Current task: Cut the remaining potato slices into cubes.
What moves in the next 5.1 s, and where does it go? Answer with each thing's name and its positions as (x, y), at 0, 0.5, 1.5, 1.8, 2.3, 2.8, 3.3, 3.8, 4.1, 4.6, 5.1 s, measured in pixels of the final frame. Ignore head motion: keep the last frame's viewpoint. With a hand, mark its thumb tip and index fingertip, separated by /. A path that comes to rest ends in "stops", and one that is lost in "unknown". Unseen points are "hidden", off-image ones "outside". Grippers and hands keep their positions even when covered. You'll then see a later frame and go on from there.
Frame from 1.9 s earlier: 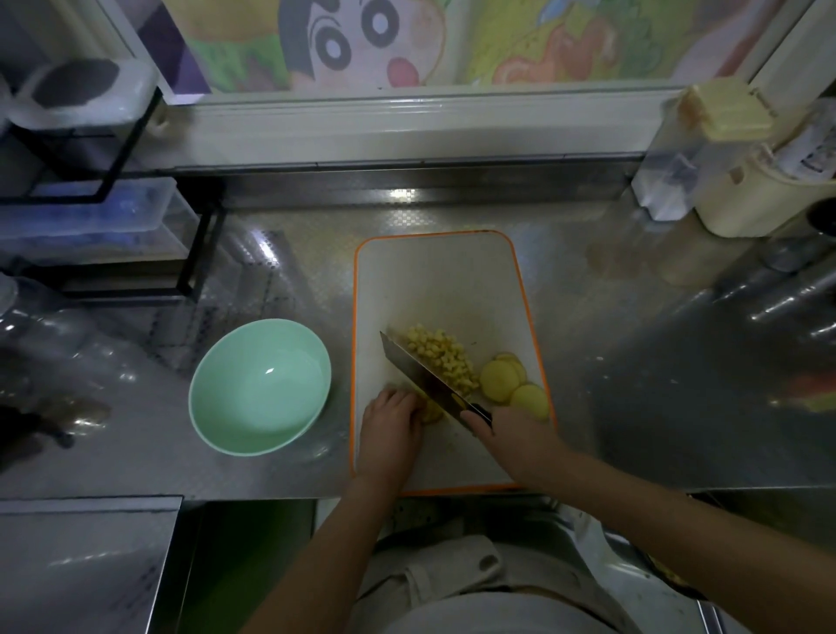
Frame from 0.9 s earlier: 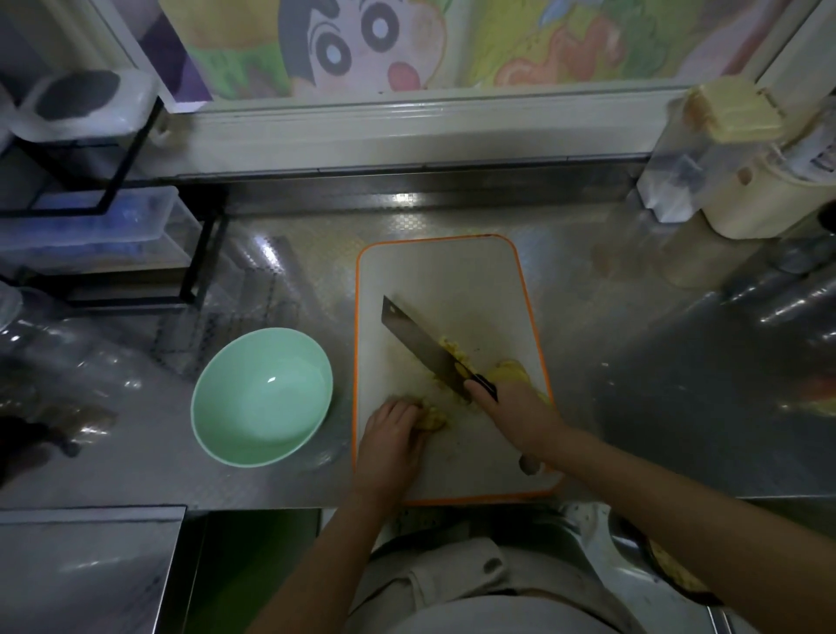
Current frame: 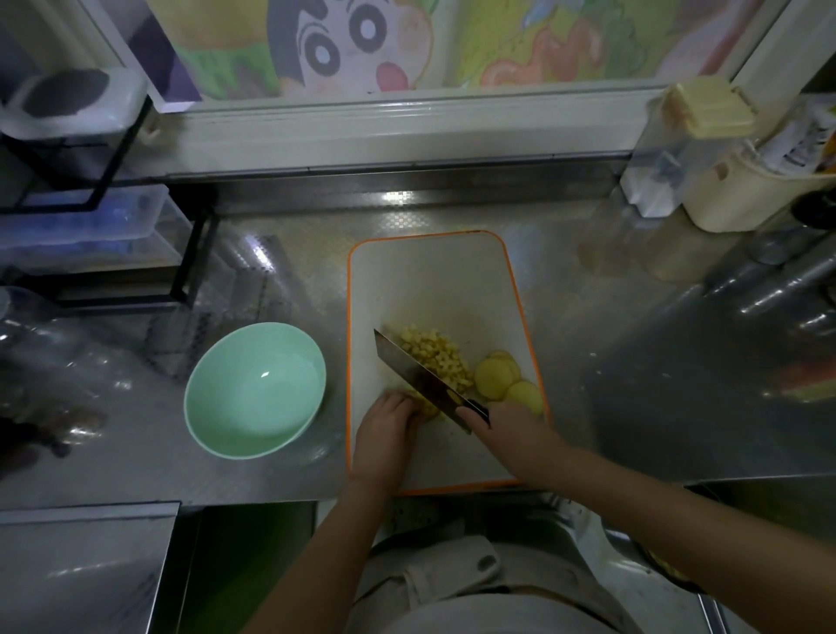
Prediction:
kitchen knife with black handle: (430, 384) (419, 382) (420, 377) (413, 383) (419, 378) (414, 379) (411, 385) (419, 375) (407, 375) (428, 357) (426, 381)
left hand: (415, 412)/(423, 406) (415, 422)/(423, 412) (417, 415)/(420, 417) (417, 415)/(418, 418) (417, 418)/(420, 417) (416, 427)/(422, 421) (415, 415)/(421, 389) (416, 414)/(422, 395) (416, 413)/(420, 394) (419, 410)/(420, 405) (414, 412)/(420, 407)
right hand: (460, 403)/(472, 427) (482, 411)/(468, 376) (450, 403)/(475, 420) (446, 411)/(466, 424) (446, 407)/(475, 427) (446, 407)/(469, 421) (442, 415)/(463, 430) (449, 402)/(476, 424) (437, 403)/(458, 420) (456, 387)/(489, 407) (454, 408)/(485, 424)

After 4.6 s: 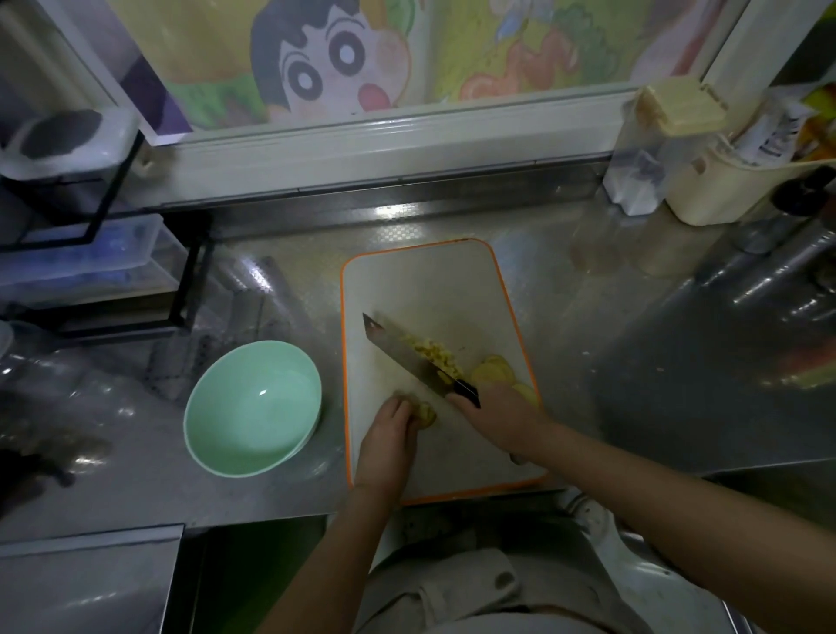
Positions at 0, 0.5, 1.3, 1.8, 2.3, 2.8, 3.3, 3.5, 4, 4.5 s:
kitchen knife with black handle: (421, 365) (420, 388) (408, 391) (411, 369) (420, 378) (416, 387) (407, 388) (404, 390) (412, 366) (411, 385)
left hand: (416, 418)/(417, 414) (411, 421)/(417, 415) (416, 426)/(420, 425) (413, 429)/(417, 426) (417, 422)/(417, 411) (412, 425)/(418, 419) (411, 435)/(418, 426) (412, 430)/(417, 428) stops
right hand: (449, 394)/(483, 411) (449, 414)/(480, 428) (441, 420)/(468, 436) (445, 395)/(471, 410) (449, 403)/(478, 421) (443, 411)/(469, 415) (437, 417)/(464, 433) (435, 420)/(463, 437) (445, 393)/(475, 410) (441, 415)/(472, 432)

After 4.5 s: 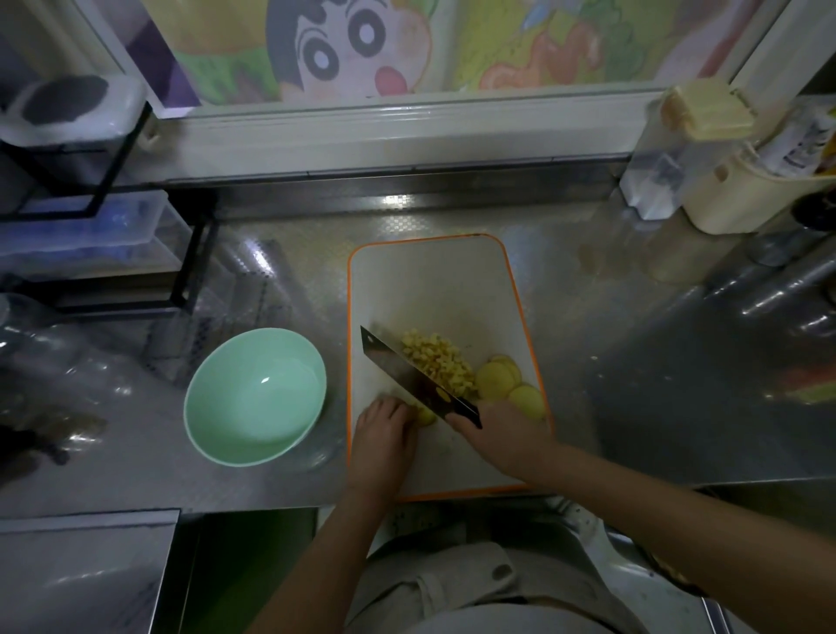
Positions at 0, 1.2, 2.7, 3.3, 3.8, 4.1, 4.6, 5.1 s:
kitchen knife with black handle: (418, 382) (407, 390) (411, 397) (404, 392) (417, 367) (405, 377) (400, 389) (425, 382)
bunch of potato strips: (422, 416) (420, 418) (410, 419) (411, 420) (409, 420) (404, 422) (393, 428) (407, 420)
left hand: (413, 424)/(413, 425) (414, 424)/(417, 420) (412, 419)/(403, 404) (413, 427)/(404, 409) (418, 418)/(403, 403) (426, 436)/(394, 388) (378, 462)/(368, 413) (408, 438)/(395, 392)
right hand: (448, 414)/(478, 433) (436, 421)/(462, 443) (443, 423)/(469, 440) (436, 421)/(462, 443) (449, 399)/(474, 425) (437, 411)/(464, 434) (430, 421)/(459, 439) (453, 417)/(474, 436)

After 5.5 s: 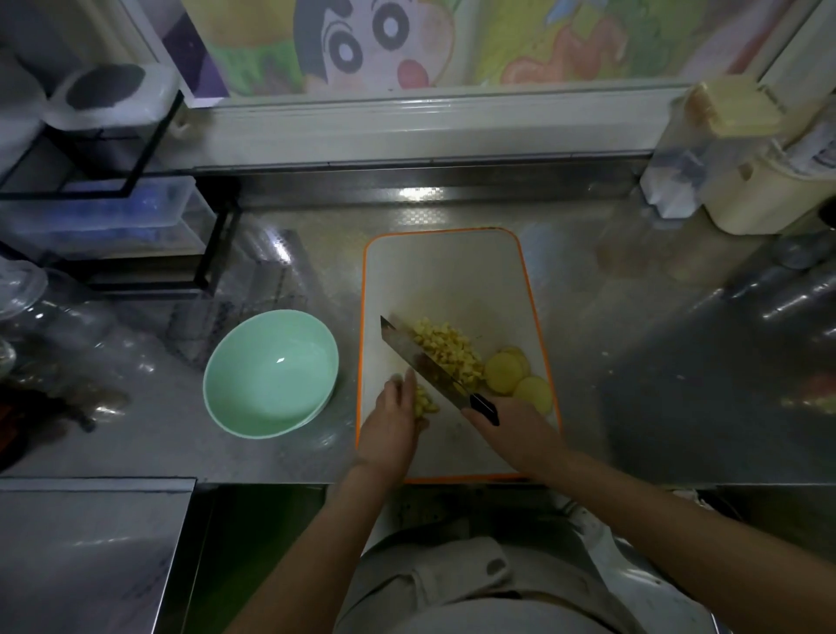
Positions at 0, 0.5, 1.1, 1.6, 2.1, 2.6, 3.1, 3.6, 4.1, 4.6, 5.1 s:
kitchen knife with black handle: (435, 374) (439, 375) (434, 375) (428, 373) (426, 373) (424, 373) (417, 368) (431, 343) (426, 372) (421, 376) (415, 375)
left hand: (426, 411)/(406, 360) (437, 407)/(408, 374) (423, 402)/(413, 374) (417, 403)/(413, 392) (414, 396)/(413, 389) (411, 398)/(415, 394) (413, 399)/(415, 396) (413, 403)/(414, 377) (409, 392)/(412, 392) stops
right hand: (461, 408)/(485, 430) (463, 409)/(488, 429) (459, 409)/(479, 427) (452, 409)/(476, 430) (449, 405)/(471, 426) (446, 405)/(471, 427) (444, 401)/(465, 422) (456, 376)/(476, 399) (449, 408)/(475, 432) (446, 408)/(470, 430) (443, 406)/(457, 423)

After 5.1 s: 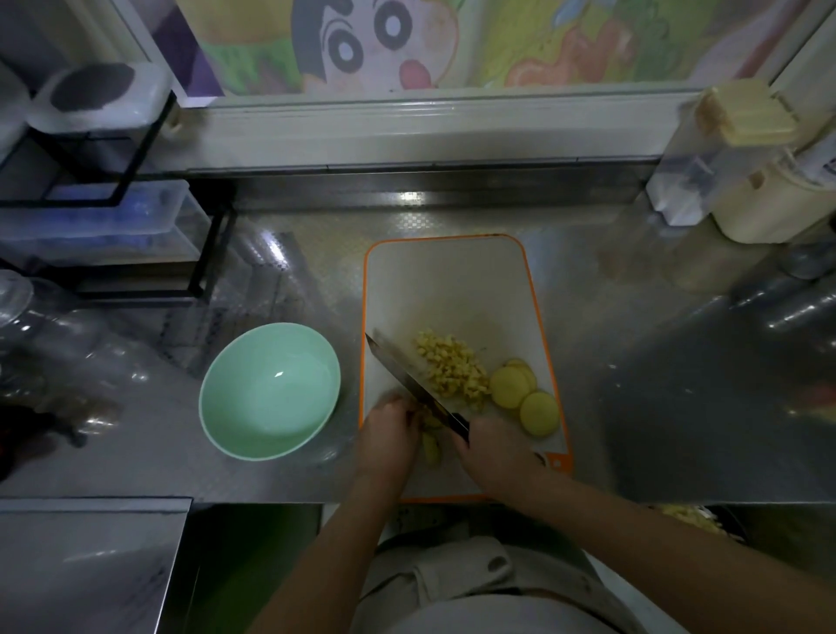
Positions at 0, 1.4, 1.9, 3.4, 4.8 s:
kitchen knife with black handle: (419, 391) (434, 401) (429, 402) (447, 380) (433, 404)
left hand: (410, 410)/(419, 407) (409, 415)/(413, 425) (410, 418)/(417, 430) (435, 437)/(418, 417) (425, 425)/(421, 415)
right hand: (448, 423)/(463, 440) (456, 428)/(482, 455) (470, 430)/(466, 424) (475, 417)/(505, 444) (460, 440)/(472, 451)

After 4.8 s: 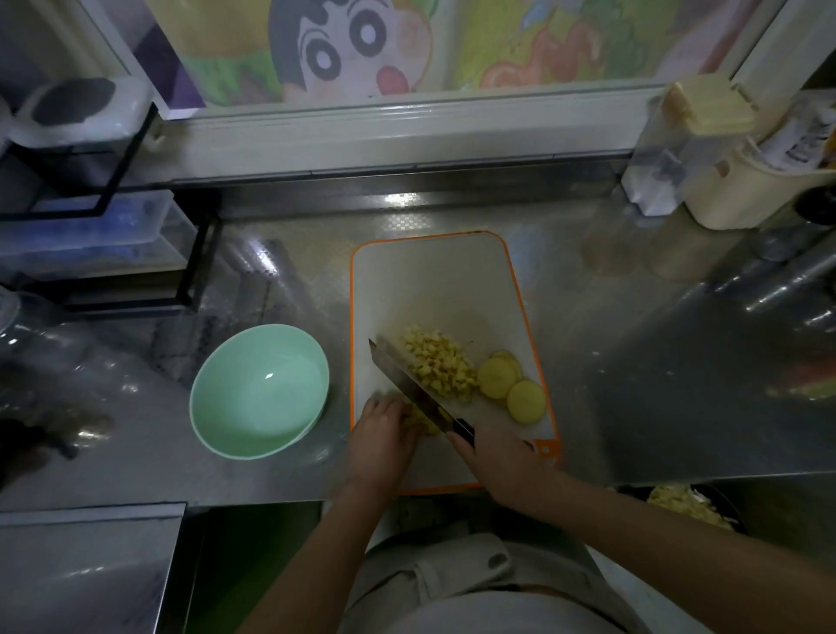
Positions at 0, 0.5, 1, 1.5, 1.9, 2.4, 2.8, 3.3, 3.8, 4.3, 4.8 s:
kitchen knife with black handle: (422, 397) (413, 388) (430, 353) (428, 387) (425, 397) (414, 393) (411, 396) (413, 383) (423, 380) (418, 401) (412, 398)
left hand: (416, 418)/(411, 409) (423, 423)/(411, 406) (427, 418)/(410, 401) (413, 423)/(411, 417) (411, 429)/(415, 424) (413, 427)/(417, 425) (416, 420)/(418, 425) (412, 430)/(412, 432) (409, 423)/(403, 401) (407, 415)/(409, 416) (407, 422)/(407, 427)
right hand: (450, 430)/(463, 442) (448, 416)/(465, 434) (456, 384)/(481, 408) (458, 422)/(475, 437) (452, 426)/(478, 449) (441, 423)/(468, 443) (443, 429)/(464, 453) (448, 411)/(472, 430) (452, 411)/(481, 437) (445, 432)/(476, 454) (443, 426)/(465, 447)

